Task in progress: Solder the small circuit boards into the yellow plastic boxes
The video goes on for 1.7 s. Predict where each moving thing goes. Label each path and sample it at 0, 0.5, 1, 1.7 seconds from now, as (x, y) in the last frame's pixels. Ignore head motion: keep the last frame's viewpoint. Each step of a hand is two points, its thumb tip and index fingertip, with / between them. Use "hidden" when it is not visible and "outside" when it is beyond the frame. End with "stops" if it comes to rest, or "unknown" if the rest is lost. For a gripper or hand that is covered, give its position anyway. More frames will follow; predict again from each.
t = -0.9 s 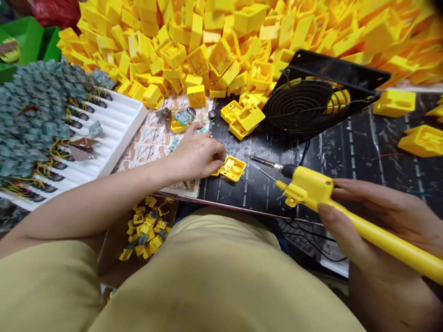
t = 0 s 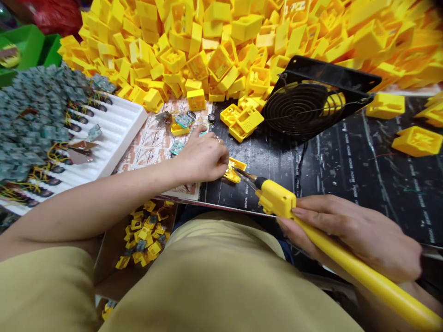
yellow soldering gun: (278, 199) (274, 191) (278, 191) (283, 192)
right hand: (287, 216)/(292, 220) (273, 202)/(288, 207) (275, 221)/(284, 211) (285, 208)/(291, 211)

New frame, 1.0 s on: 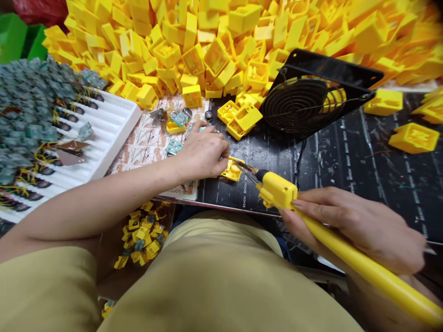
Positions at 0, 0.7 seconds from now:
right hand: (276, 222)/(285, 211) (287, 208)/(293, 212)

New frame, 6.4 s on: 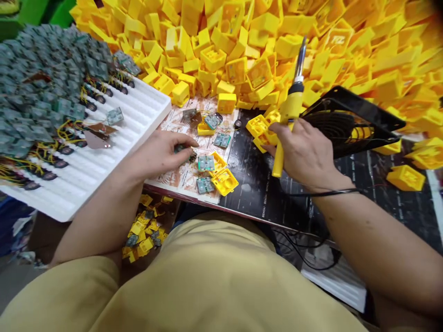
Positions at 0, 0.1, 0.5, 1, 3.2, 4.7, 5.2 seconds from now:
yellow soldering gun: (291, 111) (284, 110) (285, 164) (309, 180) (324, 224) hidden hidden
yellow plastic box: (216, 164) (216, 164) (216, 164) (209, 153) (203, 141) stops
yellow plastic box: (225, 182) (225, 182) (225, 182) (226, 164) (223, 152) stops
yellow plastic box: (264, 158) (261, 161) (252, 175) (270, 190) (238, 190) stops
small green circuit board: (206, 163) (206, 163) (206, 163) (204, 158) (199, 153) stops
left hand: (190, 151)/(196, 148) (191, 157)/(198, 154) (208, 151)/(210, 152) (227, 186)/(225, 187) (231, 177)/(226, 177) (229, 183)/(226, 183) (232, 190)/(230, 187)
right hand: (267, 142)/(270, 129) (269, 137)/(270, 129) (256, 190)/(264, 178) (271, 204)/(279, 190) (295, 243)/(303, 217) unknown

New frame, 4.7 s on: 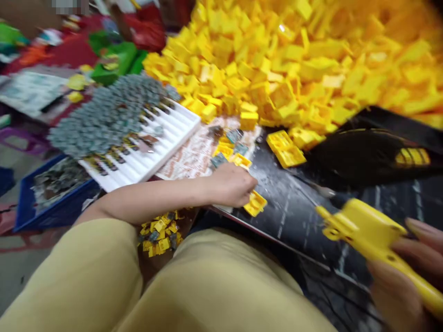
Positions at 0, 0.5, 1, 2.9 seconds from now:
left hand: (243, 193)/(241, 193) (245, 199)/(244, 197) (239, 201)/(242, 198) (248, 193)/(241, 196)

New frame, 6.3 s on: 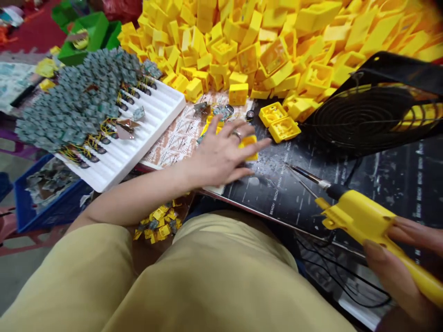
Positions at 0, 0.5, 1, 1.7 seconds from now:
yellow soldering gun: hidden hidden (295, 107) (334, 155)
yellow plastic box: (211, 128) (204, 160) hidden hidden
yellow plastic box: (248, 148) (210, 177) hidden hidden
yellow plastic box: (284, 130) (284, 130) (279, 127) (249, 171)
yellow plastic box: (273, 114) (273, 114) (269, 113) (293, 179)
left hand: (249, 176)/(270, 153) (206, 183)/(223, 165) unknown

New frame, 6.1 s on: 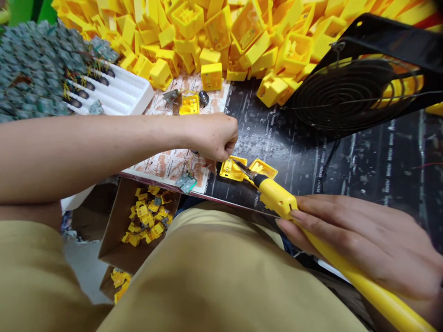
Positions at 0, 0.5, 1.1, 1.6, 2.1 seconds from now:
yellow soldering gun: hidden (288, 200) (294, 197) (314, 187) (327, 164)
left hand: (219, 154)/(220, 160) (219, 154)/(220, 160) (219, 155)/(220, 160) (218, 153)/(222, 148) (227, 152)/(226, 154)

